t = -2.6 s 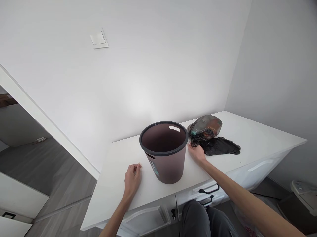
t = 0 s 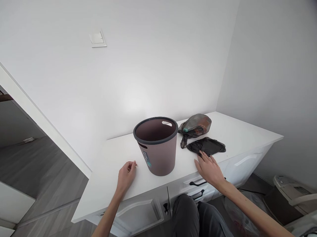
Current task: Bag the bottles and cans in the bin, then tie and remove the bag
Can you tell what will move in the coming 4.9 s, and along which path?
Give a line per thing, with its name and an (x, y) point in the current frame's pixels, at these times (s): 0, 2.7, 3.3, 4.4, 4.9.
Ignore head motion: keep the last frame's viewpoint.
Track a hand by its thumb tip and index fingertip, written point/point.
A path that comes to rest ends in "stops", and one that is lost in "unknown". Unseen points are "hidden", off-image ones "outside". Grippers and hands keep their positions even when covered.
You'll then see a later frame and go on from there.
empty black trash bag: (207, 146) (174, 192) (190, 227) hidden (138, 118)
left hand: (136, 162)/(137, 168) (161, 215)/(174, 198) (141, 220)/(141, 195) unknown
right hand: (197, 160)/(197, 155) (202, 174)/(186, 152) (253, 222)/(230, 187) unknown

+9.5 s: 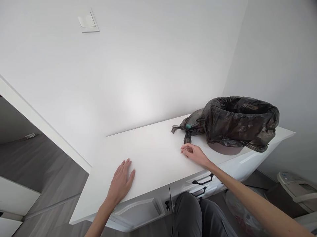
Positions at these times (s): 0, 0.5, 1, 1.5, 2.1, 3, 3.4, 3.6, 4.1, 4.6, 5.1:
translucent black trash bag with bottles and cans: (194, 124) (194, 124) (194, 124) (194, 124) (194, 124) (195, 123) (192, 128) (185, 139) (178, 149) (179, 149) (176, 154)
left hand: (134, 172)/(132, 162) (136, 167)/(133, 158) (136, 166)/(133, 158) (136, 166)/(133, 158) (136, 166)/(134, 158) (137, 166)/(134, 158) (137, 166)/(135, 158) (136, 166)/(135, 159) (164, 168)/(166, 160) (165, 168)/(161, 162) (151, 152)/(147, 155)
right hand: (182, 150)/(183, 150) (183, 151)/(183, 150) (184, 151)/(184, 150) (185, 151)/(184, 150) (193, 143)/(194, 142) (188, 141)/(187, 134) (182, 150)/(178, 146) (175, 163)/(172, 162) (177, 171)/(174, 163) (188, 161)/(186, 162) (196, 153)/(195, 152)

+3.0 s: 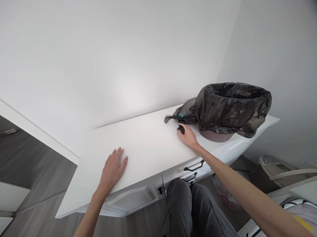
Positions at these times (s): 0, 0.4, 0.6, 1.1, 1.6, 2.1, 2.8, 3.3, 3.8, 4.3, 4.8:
translucent black trash bag with bottles and cans: (187, 113) (183, 117) (175, 128) (167, 138) (167, 138) (163, 143) (151, 146) (150, 140) (153, 142) (156, 140) (161, 152)
left hand: (126, 158)/(124, 151) (126, 158)/(124, 150) (125, 159)/(124, 151) (154, 159)/(156, 151) (155, 158)/(151, 153) (138, 143)/(135, 146) (150, 161)/(144, 158) (137, 151)/(133, 147) (147, 155)/(145, 152) (141, 150)/(141, 152) (140, 148)/(140, 149)
right hand: (179, 131)/(178, 125) (173, 141)/(169, 136) (165, 153)/(162, 152) (168, 161)/(165, 153) (178, 151)/(176, 151) (186, 142)/(185, 141) (163, 140)/(166, 141) (161, 137)/(164, 138) (155, 142)/(160, 142) (172, 133)/(175, 134) (158, 137)/(158, 139)

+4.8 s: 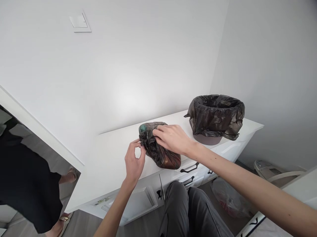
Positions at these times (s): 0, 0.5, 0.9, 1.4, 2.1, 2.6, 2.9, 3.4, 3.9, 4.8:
translucent black trash bag with bottles and cans: (158, 147) (157, 144) (156, 147) (156, 153) (150, 144) (148, 147) (148, 147) (147, 148) (148, 148) (149, 143)
orange drink can: hidden hidden hidden (147, 161) (142, 151) (120, 148) (106, 146) (110, 148) stops
left hand: (142, 147)/(143, 148) (138, 151)/(132, 147) (147, 157)/(148, 153) (147, 162)/(146, 161) (146, 152)/(139, 148) unknown
right hand: (157, 137)/(157, 139) (163, 124)/(165, 128) (159, 133)/(162, 135) (170, 147)/(172, 149) (167, 141)/(168, 143) stops

